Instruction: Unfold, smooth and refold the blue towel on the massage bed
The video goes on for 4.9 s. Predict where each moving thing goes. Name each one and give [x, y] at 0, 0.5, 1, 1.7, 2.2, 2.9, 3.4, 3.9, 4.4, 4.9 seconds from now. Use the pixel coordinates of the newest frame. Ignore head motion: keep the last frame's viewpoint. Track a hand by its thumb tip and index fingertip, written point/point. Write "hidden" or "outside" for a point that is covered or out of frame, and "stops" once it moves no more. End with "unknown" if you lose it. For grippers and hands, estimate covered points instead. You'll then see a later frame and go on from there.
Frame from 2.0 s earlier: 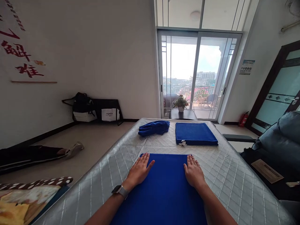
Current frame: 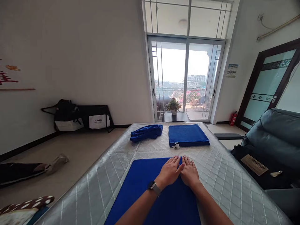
left hand: [183, 166]/[181, 158] [173, 168]/[172, 159] [144, 167]/[142, 159] [144, 166]/[142, 158] [147, 166]/[143, 159] [174, 166]/[172, 158] [145, 166]/[141, 159] [144, 165]/[141, 158] [145, 167]/[141, 159] [168, 172]/[166, 162]

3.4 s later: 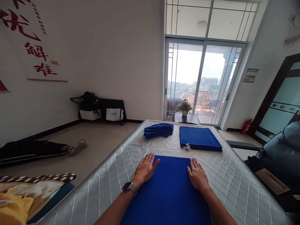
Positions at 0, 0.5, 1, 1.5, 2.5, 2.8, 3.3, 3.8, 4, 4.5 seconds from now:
left hand: [158, 162]/[154, 155] [158, 162]/[154, 155] [158, 163]/[154, 155] [180, 172]/[178, 161] [154, 173]/[150, 162] [154, 174]/[149, 162] [172, 184]/[172, 168] [169, 190]/[168, 173] [150, 189]/[149, 173] [146, 192]/[145, 174]

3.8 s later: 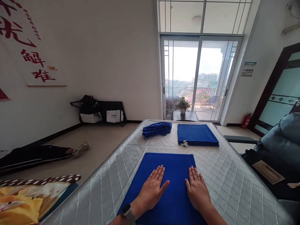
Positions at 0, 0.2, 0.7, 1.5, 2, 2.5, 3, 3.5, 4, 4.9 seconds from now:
left hand: [166, 184]/[165, 169] [148, 185]/[147, 170] [144, 187]/[143, 170] [158, 212]/[159, 189] unknown
right hand: [186, 180]/[189, 169] [186, 180]/[190, 169] [185, 192]/[190, 178] [185, 205]/[191, 189] [185, 205]/[191, 189] [184, 174]/[189, 164] [185, 177]/[188, 167] [185, 176]/[189, 166] [184, 162]/[188, 154] [187, 166]/[187, 156]

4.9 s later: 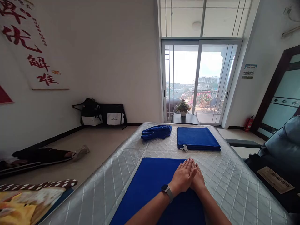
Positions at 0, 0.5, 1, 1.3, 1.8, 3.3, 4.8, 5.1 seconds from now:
left hand: [195, 172]/[192, 161] [158, 165]/[155, 157] [153, 163]/[150, 156] [153, 164]/[150, 156] [158, 166]/[155, 157] [150, 176]/[146, 165] [165, 173]/[165, 163] [190, 169]/[191, 162]

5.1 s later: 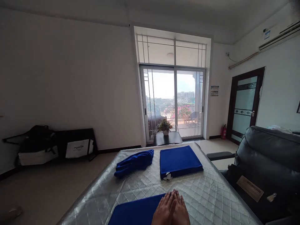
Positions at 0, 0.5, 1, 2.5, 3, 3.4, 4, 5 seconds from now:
left hand: [175, 204]/[176, 194] [129, 220]/[137, 209] [130, 217]/[127, 203] outside outside outside outside outside
right hand: [169, 207]/[170, 194] [169, 206]/[172, 193] [168, 206]/[172, 192] outside/[173, 208] outside outside outside outside

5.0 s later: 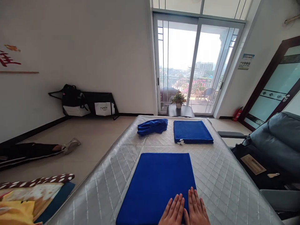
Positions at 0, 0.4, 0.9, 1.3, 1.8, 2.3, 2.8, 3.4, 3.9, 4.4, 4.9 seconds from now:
right hand: [182, 207]/[186, 192] [181, 207]/[186, 191] [182, 195]/[186, 180] [183, 177]/[184, 167] [182, 177]/[185, 166] [181, 166]/[184, 158] [181, 162]/[184, 154] [182, 162]/[184, 154] [181, 162]/[184, 154] [181, 169]/[184, 160] [183, 171]/[183, 161]

